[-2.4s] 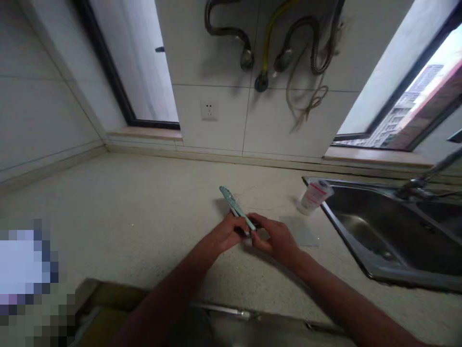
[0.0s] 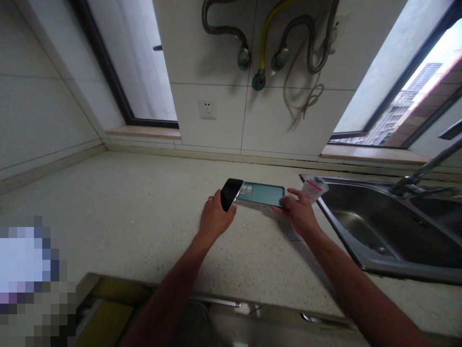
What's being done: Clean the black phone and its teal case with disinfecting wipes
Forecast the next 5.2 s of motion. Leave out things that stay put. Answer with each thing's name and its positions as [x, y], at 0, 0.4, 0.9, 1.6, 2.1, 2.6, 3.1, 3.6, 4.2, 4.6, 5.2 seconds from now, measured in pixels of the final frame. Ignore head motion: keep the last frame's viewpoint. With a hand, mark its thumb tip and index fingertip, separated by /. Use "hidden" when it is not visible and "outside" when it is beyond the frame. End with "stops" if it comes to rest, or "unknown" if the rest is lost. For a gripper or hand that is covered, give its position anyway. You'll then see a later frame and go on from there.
black smartphone: [230, 194] [220, 200] [218, 202] [210, 212] stops
teal phone case: [261, 195] [253, 209] [251, 217] [249, 216] [249, 216] [250, 219] [246, 222] stops
white and pink squeeze tube: [313, 189] [313, 189] [313, 189] [313, 189] [313, 189] [313, 189] [313, 189] [311, 191] [284, 193] [268, 202] [254, 217]
left hand: [233, 206]/[220, 190] [228, 211]/[213, 196] [228, 213]/[212, 201] [226, 214]/[209, 202] [224, 213]/[208, 202] [224, 212]/[207, 203] [242, 221]/[246, 212] [236, 226]/[243, 227] [248, 218]/[248, 207] [255, 214]/[247, 205] [231, 203]/[238, 205]
right hand: [281, 197]/[287, 190] [272, 213]/[269, 207] [266, 231]/[271, 239] [263, 228]/[268, 237] [263, 229]/[267, 236] [260, 226]/[269, 235] [345, 180]/[356, 179] [303, 189]/[307, 189] [296, 184]/[292, 185] [279, 198]/[272, 194] [256, 221]/[247, 213]

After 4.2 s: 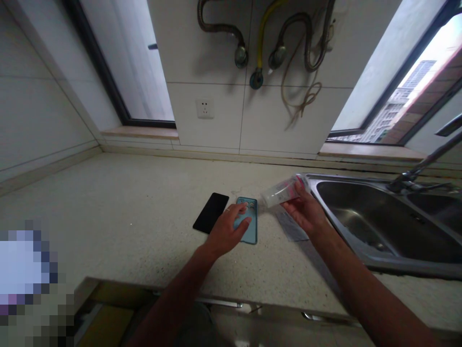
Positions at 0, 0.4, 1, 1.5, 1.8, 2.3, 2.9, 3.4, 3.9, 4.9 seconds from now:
white and pink squeeze tube: [284, 192] [268, 201] [255, 217] [256, 219] [260, 221] [285, 191] [329, 169] [324, 173] [317, 174] [323, 188]
grey-white wipe: [294, 228] [294, 228] [294, 228] [294, 228] [294, 228] [294, 228] [302, 224] [301, 224] [297, 222] [253, 194]
left hand: [249, 218]/[248, 206] [256, 214]/[247, 205] [231, 204]/[238, 205] [229, 205]/[238, 209] [220, 199]/[231, 211] [233, 203]/[240, 213] [286, 217]/[279, 214] [279, 214]/[285, 216] [279, 213]/[277, 211] [243, 187]/[250, 186]
right hand: [296, 183]/[292, 184] [280, 197]/[272, 193] [257, 221]/[247, 213] [258, 224]/[252, 222] [273, 226]/[259, 220] [300, 192]/[286, 187] [338, 177]/[324, 172] [336, 179]/[320, 177] [332, 180]/[319, 178] [339, 178]/[328, 178]

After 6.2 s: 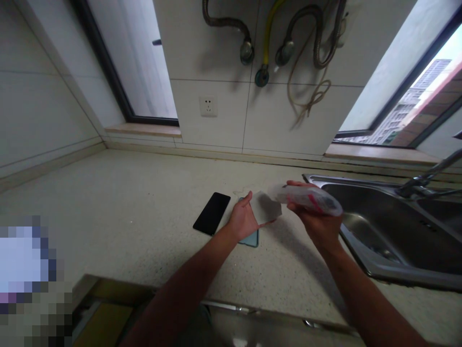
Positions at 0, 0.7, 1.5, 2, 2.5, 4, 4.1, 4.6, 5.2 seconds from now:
white and pink squeeze tube: [309, 200] [285, 206] [297, 194] [297, 192] [288, 199] [311, 192] stops
grey-white wipe: [266, 207] [260, 207] [254, 207] [254, 208] [250, 208] [250, 205] [250, 205] [257, 211] [270, 209]
left hand: [251, 193]/[268, 194] [251, 191]/[270, 193] [251, 197]/[260, 197] [251, 198]/[257, 194] [255, 197]/[254, 199] [255, 193]/[256, 193] [255, 193]/[256, 194] [266, 202]/[266, 195] [251, 195]/[249, 199]
right hand: [287, 204]/[297, 186] [275, 213]/[277, 198] [309, 187]/[307, 183] [286, 195]/[292, 186] [276, 203]/[278, 193] [303, 189]/[315, 184] [309, 186]/[326, 179] [264, 207]/[262, 200] [278, 203]/[278, 202]

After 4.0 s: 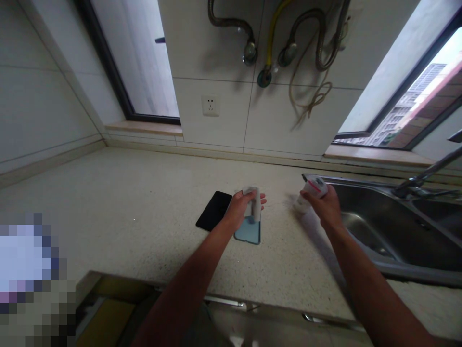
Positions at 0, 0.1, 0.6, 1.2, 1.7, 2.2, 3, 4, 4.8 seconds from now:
teal phone case: [249, 227] [249, 227] [249, 227] [249, 227] [253, 220] [258, 219] [266, 215] [257, 209] [250, 208]
grey-white wipe: [253, 203] [253, 203] [260, 209] [272, 207] [276, 213] [266, 217] [295, 185] [256, 207] [255, 219]
left hand: [257, 192]/[258, 192] [258, 192]/[258, 193] [269, 200]/[268, 193] [253, 193]/[251, 198] [245, 208]/[242, 209] unknown
right hand: [304, 188]/[315, 184] [310, 186]/[326, 179] [267, 206]/[264, 199] [280, 201]/[280, 201] [278, 199]/[278, 202] [269, 204]/[266, 207] [294, 192]/[292, 194] [256, 228]/[243, 221] [265, 231]/[261, 231]

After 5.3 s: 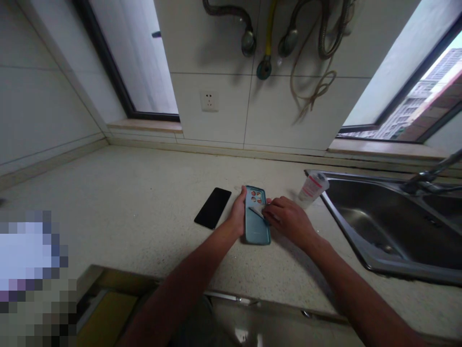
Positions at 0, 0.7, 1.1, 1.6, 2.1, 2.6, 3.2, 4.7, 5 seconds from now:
teal phone case: [256, 215] [266, 231] [266, 233] [265, 226] [256, 210] [253, 212] [265, 224] [251, 208] [253, 215]
grey-white wipe: [257, 207] [264, 201] [272, 210] [261, 204] [249, 233] [261, 229] [271, 202] [269, 222] [270, 211]
left hand: [246, 187]/[268, 193] [260, 194]/[282, 210] [259, 195]/[280, 208] [255, 194]/[277, 204] [240, 187]/[263, 190] [238, 187]/[261, 191] [256, 192]/[279, 206] [236, 183]/[258, 189] [248, 182]/[258, 193]
right hand: [265, 213]/[265, 215] [270, 202]/[265, 200] [264, 207]/[257, 199] [265, 209]/[257, 208] [256, 242]/[252, 251] [266, 231]/[268, 236] [277, 196]/[275, 199] [271, 216]/[270, 220] [280, 200]/[280, 203]

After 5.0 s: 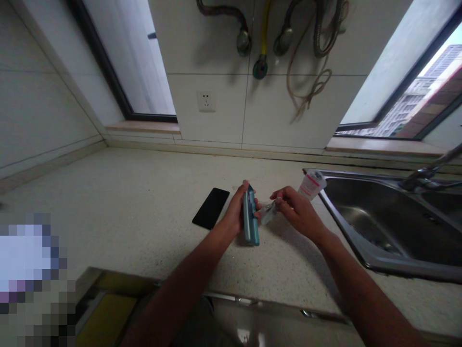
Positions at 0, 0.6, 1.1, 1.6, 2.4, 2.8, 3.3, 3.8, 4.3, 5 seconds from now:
teal phone case: [250, 215] [255, 214] [256, 217] [263, 229] [255, 215] [258, 222] [259, 222] [261, 229] [260, 233] [250, 205]
grey-white wipe: [268, 211] [267, 204] [278, 200] [253, 196] [257, 197] [257, 191] [264, 189] [269, 197] [255, 199] [244, 227]
left hand: [246, 182]/[256, 193] [253, 191]/[254, 191] [256, 197]/[264, 197] [251, 191]/[273, 205] [242, 187]/[265, 188] [248, 189]/[269, 194] [249, 189]/[274, 197] [255, 191]/[282, 207] [252, 192]/[281, 210] [235, 186]/[259, 191]
right hand: [277, 199]/[277, 203] [263, 205]/[264, 200] [271, 198]/[276, 193] [262, 212]/[252, 202] [266, 213]/[254, 208] [260, 211]/[256, 192] [269, 202]/[266, 190] [271, 200]/[265, 198] [263, 209]/[255, 207] [255, 243]/[254, 248]

